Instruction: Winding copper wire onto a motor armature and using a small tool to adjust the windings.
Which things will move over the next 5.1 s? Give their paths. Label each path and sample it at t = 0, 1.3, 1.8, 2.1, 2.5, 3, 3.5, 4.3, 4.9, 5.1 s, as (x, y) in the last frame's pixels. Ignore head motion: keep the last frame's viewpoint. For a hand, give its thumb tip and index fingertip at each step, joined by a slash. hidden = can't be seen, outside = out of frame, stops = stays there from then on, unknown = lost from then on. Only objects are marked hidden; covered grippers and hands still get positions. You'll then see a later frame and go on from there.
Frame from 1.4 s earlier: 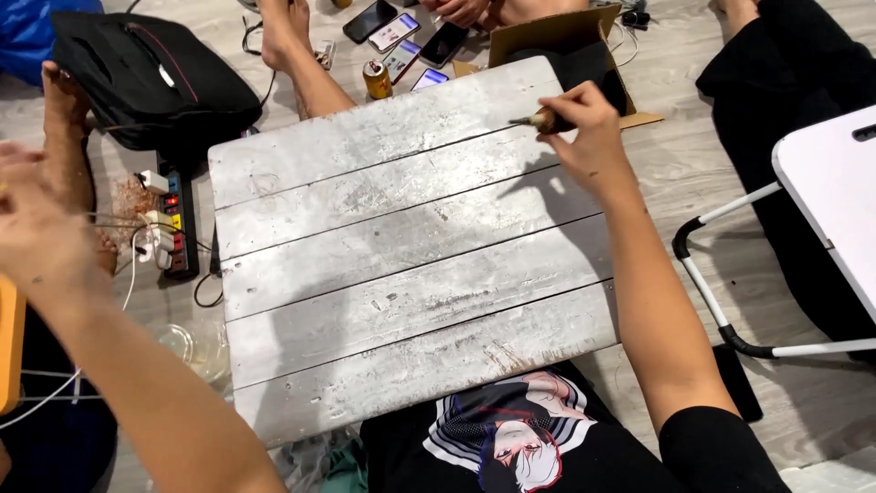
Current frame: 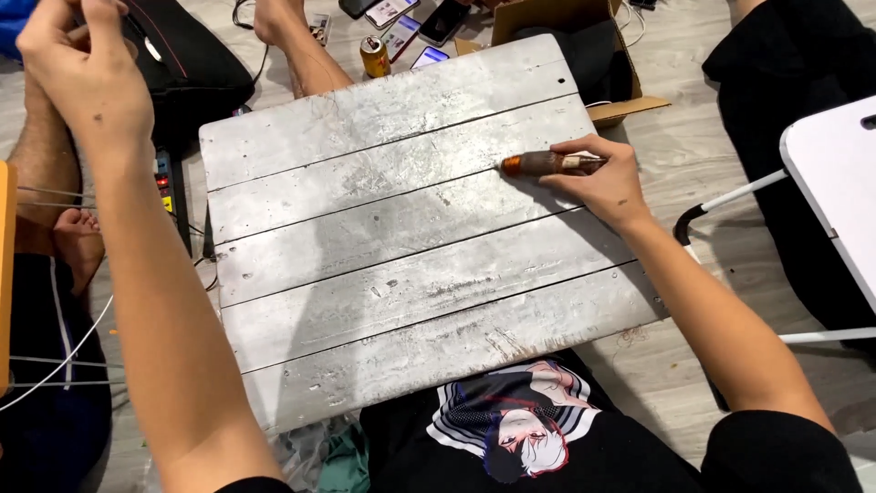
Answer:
thin orange screwdriver: hidden (392, 207) (396, 200) (407, 236) (394, 204) (412, 237) (396, 204) (393, 193) (406, 234) (386, 195)
left hand: outside/(128, 13) (409, 213)/(416, 215) (399, 204)/(405, 208) (410, 239)/(421, 244) (394, 210)/(402, 218) (413, 241)/(424, 248) (397, 209)/(408, 214) (402, 191)/(407, 207) (417, 237)/(420, 246) (394, 203)/(399, 219)
right hand: (544, 185)/(550, 152) (429, 204)/(427, 210) (426, 222)/(426, 222) (423, 208)/(423, 208) (419, 223)/(419, 223) (423, 210)/(426, 211) (421, 213)/(420, 214) (429, 212)/(432, 215) (429, 221)/(433, 221) (424, 221)/(431, 221)

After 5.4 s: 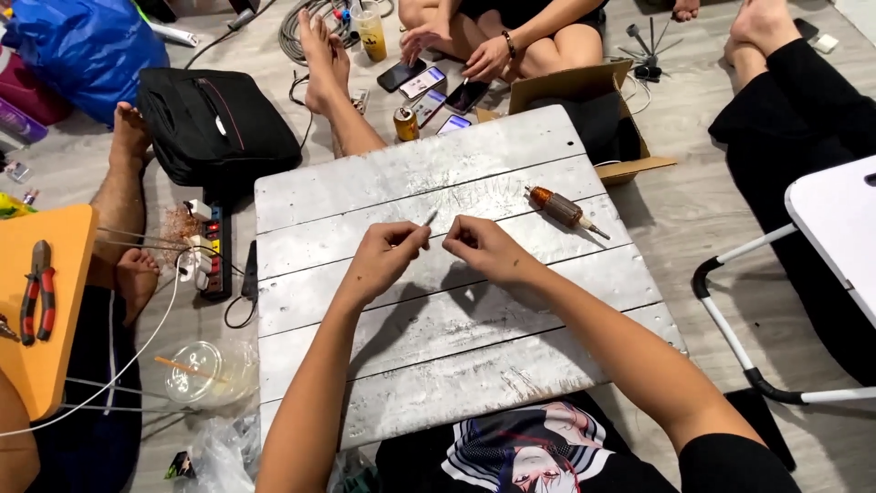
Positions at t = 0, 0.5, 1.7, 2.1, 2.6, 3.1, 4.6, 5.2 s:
thin orange screwdriver: (418, 231) (426, 257) (418, 244) (421, 256) (432, 273) (421, 235) (361, 229) (205, 201)
left hand: (430, 230)/(431, 251) (434, 259)/(439, 269) (431, 253)/(439, 257) (435, 258)/(438, 265) (443, 276)/(449, 284) (431, 230)/(434, 235) (354, 198)/(369, 199) (163, 167)/(186, 171)
right hand: (446, 250)/(450, 256) (444, 255)/(445, 256) (445, 246)/(444, 245) (447, 250)/(446, 252) (448, 245)/(447, 246) (442, 249)/(439, 246) (481, 216)/(440, 182) (537, 211)/(520, 218)

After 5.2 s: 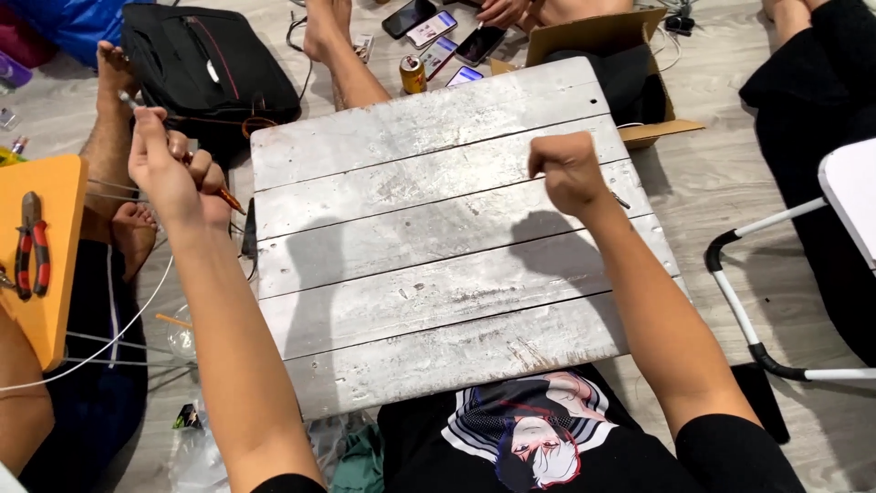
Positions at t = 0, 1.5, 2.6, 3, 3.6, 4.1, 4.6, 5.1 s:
thin orange screwdriver: (185, 155) (363, 167) (397, 207) (427, 249) (428, 250) (418, 252) (401, 242) (397, 215)
left hand: (134, 114)/(161, 120) (390, 158)/(392, 157) (413, 212)/(405, 211) (436, 252)/(435, 253) (441, 256)/(435, 259) (432, 253)/(427, 255) (423, 248)/(420, 251) (411, 222)/(409, 226)
right hand: (552, 175)/(533, 182) (519, 139)/(558, 66) (431, 219)/(432, 219) (443, 212)/(443, 212) (441, 218)/(443, 219) (440, 220)/(441, 221) (434, 226)/(436, 227) (435, 228)/(439, 230)

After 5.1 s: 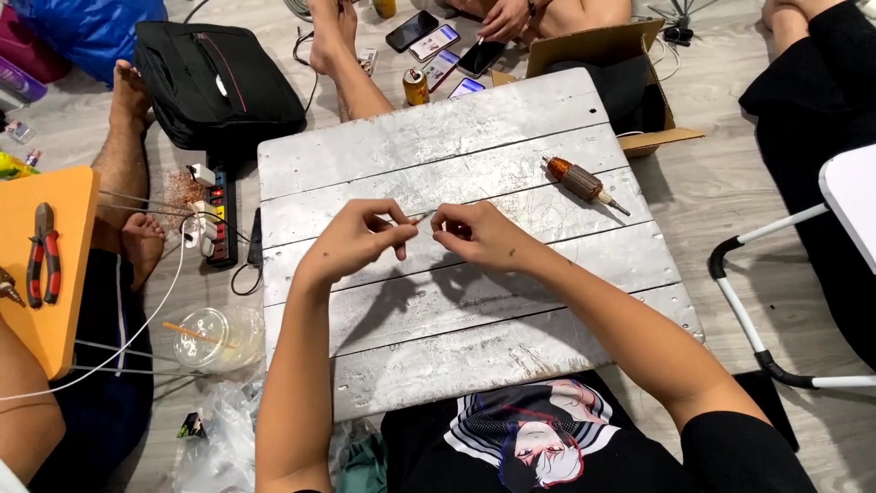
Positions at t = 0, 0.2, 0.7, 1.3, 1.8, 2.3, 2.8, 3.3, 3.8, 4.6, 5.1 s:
thin orange screwdriver: (401, 225) (417, 266) (408, 238) (409, 236) (408, 220) (426, 258) (428, 265) (413, 246) (413, 228) (381, 215) (386, 219)
left hand: (415, 231)/(413, 235) (438, 265)/(434, 268) (428, 247)/(423, 252) (432, 242)/(428, 249) (420, 225)/(418, 231) (442, 261)/(438, 266) (440, 269)/(435, 275) (433, 250)/(435, 256) (427, 233)/(432, 237) (384, 182)/(399, 191) (388, 185)/(399, 197)
right hand: (438, 237)/(442, 239) (443, 234)/(447, 237) (440, 231)/(441, 233) (446, 233)/(444, 236) (443, 237)/(446, 238) (449, 235)/(453, 237) (444, 237)/(446, 238) (441, 236)/(445, 242) (445, 240)/(446, 241) (458, 202)/(445, 147) (452, 190)/(444, 152)

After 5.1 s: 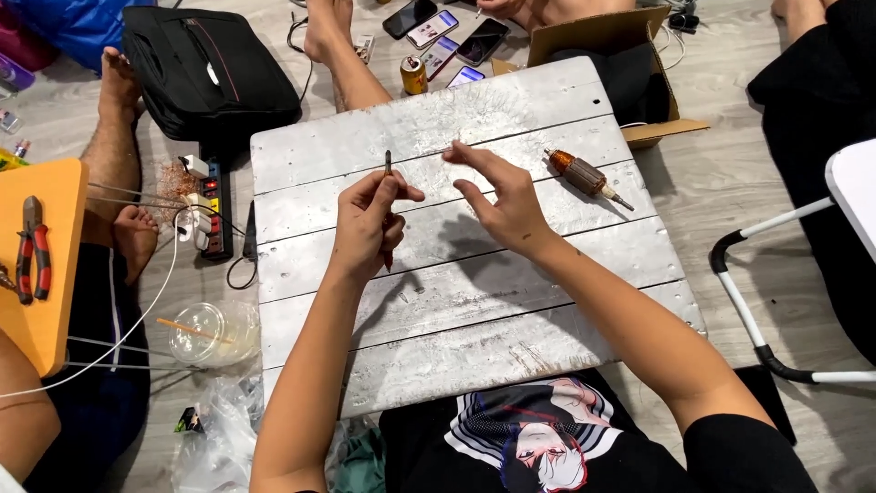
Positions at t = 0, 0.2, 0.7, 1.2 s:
thin orange screwdriver: (387, 211) (386, 210) (354, 195) (366, 199)
left hand: (389, 176)/(401, 187) (384, 175)/(395, 185) (338, 158)/(353, 162) (353, 158)/(370, 165)
right hand: (455, 181)/(448, 140) (462, 181)/(434, 167) (451, 190)/(449, 138) (453, 189)/(452, 189)

